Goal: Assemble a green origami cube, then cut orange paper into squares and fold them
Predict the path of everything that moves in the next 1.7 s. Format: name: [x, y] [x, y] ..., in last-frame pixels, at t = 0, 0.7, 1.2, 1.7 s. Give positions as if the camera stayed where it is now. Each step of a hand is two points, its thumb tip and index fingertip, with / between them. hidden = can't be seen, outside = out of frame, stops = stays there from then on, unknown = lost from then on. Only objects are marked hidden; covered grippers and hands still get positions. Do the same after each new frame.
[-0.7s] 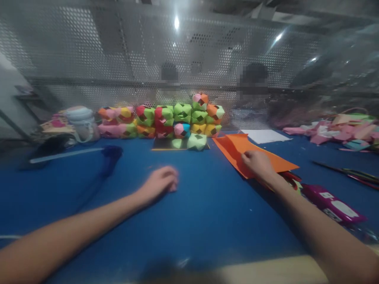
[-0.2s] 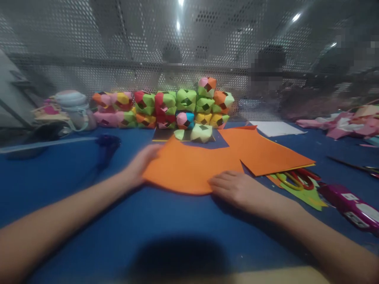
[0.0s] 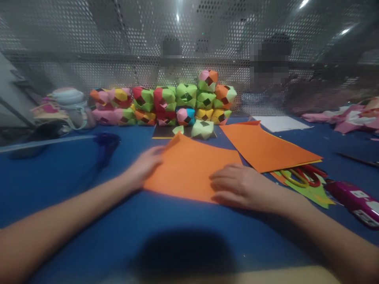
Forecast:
orange paper sheet: [191, 170] [206, 180] [200, 188] [187, 165]
left hand: [166, 162]/[168, 148] [171, 172]/[174, 159] [167, 153]/[165, 148] [155, 146]/[153, 142]
right hand: [214, 193]/[213, 190] [231, 151]/[225, 147] [227, 154]/[224, 155] [226, 156]/[228, 157]

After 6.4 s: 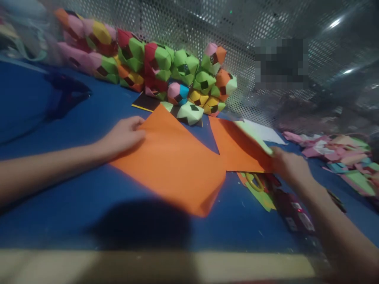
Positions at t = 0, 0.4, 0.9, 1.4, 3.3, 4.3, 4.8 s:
orange paper sheet: [173, 160] [171, 162] [173, 160] [172, 158] [172, 155] [156, 152] [154, 159]
light green paper sheet: [255, 136] [238, 134] [242, 143] [239, 146] stops
long scissors with dark handles: [336, 200] [336, 200] [336, 200] [336, 200] [325, 193] [315, 193] [315, 193]
left hand: [146, 139]/[150, 132] [145, 137]/[152, 131] [144, 137]/[150, 130] [145, 137]/[150, 129] [146, 137]/[150, 128] [114, 139]/[116, 128] unknown
right hand: [272, 157]/[267, 156] [260, 160]/[255, 160] [243, 164]/[238, 164] unknown

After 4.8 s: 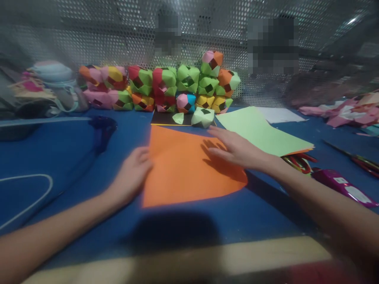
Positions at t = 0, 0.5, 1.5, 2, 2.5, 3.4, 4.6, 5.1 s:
orange paper sheet: [186, 166] [187, 173] [196, 171] [198, 173] [198, 173] [196, 175] [199, 170] [200, 168]
right hand: [208, 150]/[204, 134] [183, 140]/[186, 146] [201, 162]/[196, 164] [207, 169]/[200, 170] [208, 172]/[200, 173] [215, 180]/[207, 181] stops

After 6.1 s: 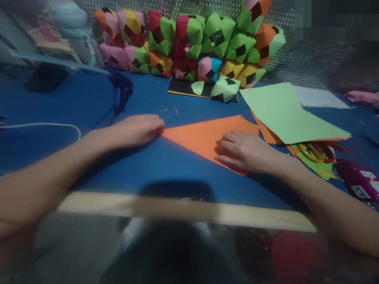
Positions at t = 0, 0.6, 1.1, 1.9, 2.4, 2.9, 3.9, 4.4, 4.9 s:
left hand: [155, 133]/[159, 136] [161, 131]/[159, 133] [156, 132]/[160, 133] [167, 130]/[164, 131] [159, 122]/[160, 120] [195, 157]/[186, 152] [213, 178]/[206, 153] [213, 183]/[208, 151] [214, 181]/[210, 153]
right hand: [216, 156]/[219, 152] [217, 157]/[219, 153] [218, 157]/[219, 154] [218, 157]/[219, 155] [219, 157]/[220, 156] [219, 157]/[221, 156] [230, 149]/[220, 153] [191, 141]/[173, 139] [189, 142]/[175, 133]

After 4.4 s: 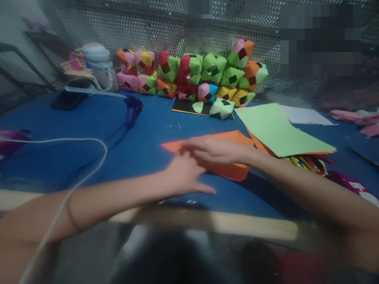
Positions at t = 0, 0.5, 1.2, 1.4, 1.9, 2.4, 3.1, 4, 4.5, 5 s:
right hand: [194, 153]/[179, 151] [193, 154]/[180, 146] [226, 139]/[223, 126] [220, 136]/[210, 127] [200, 147]/[188, 142] [182, 147]/[169, 146] [181, 148]/[170, 145] [222, 139]/[219, 127] [203, 155]/[195, 139] [219, 147]/[215, 134]

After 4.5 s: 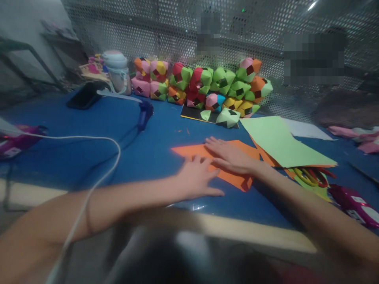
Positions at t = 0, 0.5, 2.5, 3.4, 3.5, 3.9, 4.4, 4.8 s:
orange paper sheet: [220, 162] [222, 162] [216, 169] [199, 164] [198, 164] [197, 163] [199, 158] [199, 151]
left hand: [224, 194]/[216, 172] [224, 194]/[215, 172] [196, 150]/[197, 156] [187, 152]/[192, 158] [185, 152]/[192, 158] [187, 152]/[192, 157] [178, 163]/[180, 170] [170, 152]/[172, 161]
right hand: [211, 160]/[202, 145] [225, 153]/[221, 141] [239, 134]/[230, 144] [236, 165]/[220, 159] [235, 168]/[219, 162] [227, 164]/[214, 164] [224, 167]/[212, 165] [224, 159]/[219, 166]

